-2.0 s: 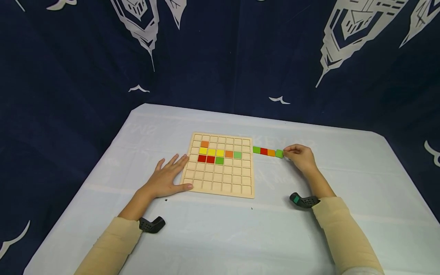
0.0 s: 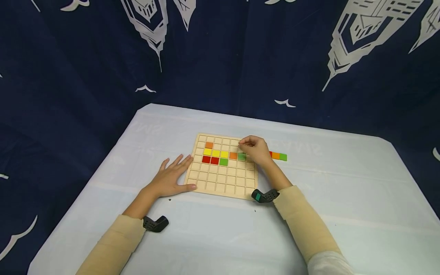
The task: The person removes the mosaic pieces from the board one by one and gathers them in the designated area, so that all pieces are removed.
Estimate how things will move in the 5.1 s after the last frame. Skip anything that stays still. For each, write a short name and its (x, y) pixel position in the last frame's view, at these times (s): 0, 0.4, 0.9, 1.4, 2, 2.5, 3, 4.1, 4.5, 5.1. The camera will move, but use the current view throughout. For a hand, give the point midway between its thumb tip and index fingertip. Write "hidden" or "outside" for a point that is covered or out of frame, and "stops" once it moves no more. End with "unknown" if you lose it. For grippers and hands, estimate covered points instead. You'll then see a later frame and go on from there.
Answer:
orange square tile: (209, 145) (209, 145) (209, 145) (209, 145) (209, 145) (209, 145) (209, 145) (223, 145) (229, 145) (237, 148)
right hand: (244, 145) (233, 144) (223, 143) (218, 144) (216, 145) (216, 145) (217, 144) (230, 143) (237, 144) (246, 146)

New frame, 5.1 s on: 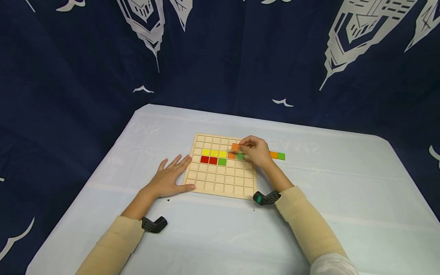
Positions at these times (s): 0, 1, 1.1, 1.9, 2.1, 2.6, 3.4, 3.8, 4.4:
orange square tile: (235, 147) (250, 152) (252, 152) (268, 155) (272, 156) (279, 157) (291, 157) stops
right hand: (244, 146) (259, 151) (261, 152) (277, 155) (281, 156) (288, 156) (301, 156) (299, 155) (298, 154)

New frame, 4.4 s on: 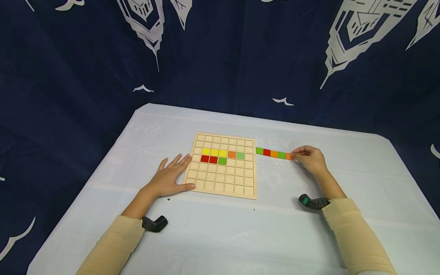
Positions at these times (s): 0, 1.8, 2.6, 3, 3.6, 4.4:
right hand: (298, 153) (262, 149) (250, 153) stops

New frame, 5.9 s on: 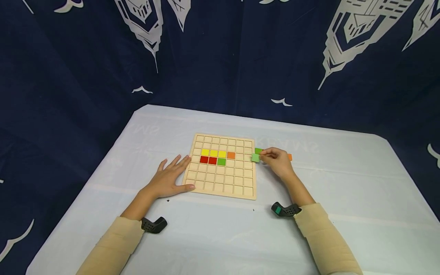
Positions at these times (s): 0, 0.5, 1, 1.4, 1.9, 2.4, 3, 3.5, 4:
right hand: (265, 155) (269, 157) (268, 157) (268, 157) (258, 155) (247, 153) (241, 154) stops

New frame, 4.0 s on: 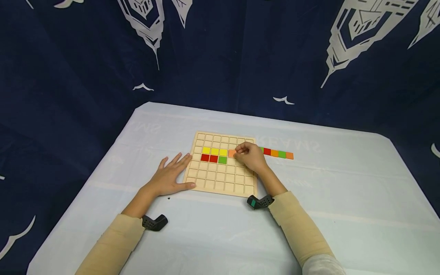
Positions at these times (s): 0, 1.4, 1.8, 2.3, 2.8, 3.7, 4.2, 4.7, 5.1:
orange square tile: (232, 154) (234, 153) (240, 153) (248, 154) (258, 156) (267, 160) stops
right hand: (240, 153) (243, 151) (250, 151) (258, 153) (267, 155) (277, 158) stops

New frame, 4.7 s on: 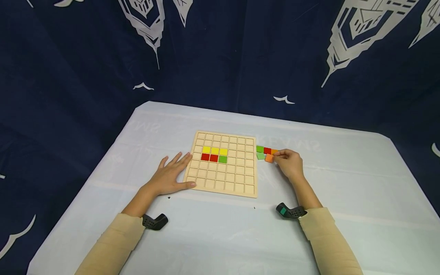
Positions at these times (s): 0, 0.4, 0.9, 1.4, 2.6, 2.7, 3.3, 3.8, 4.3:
right hand: (279, 157) (279, 157) (264, 153) (252, 151) (233, 151) stops

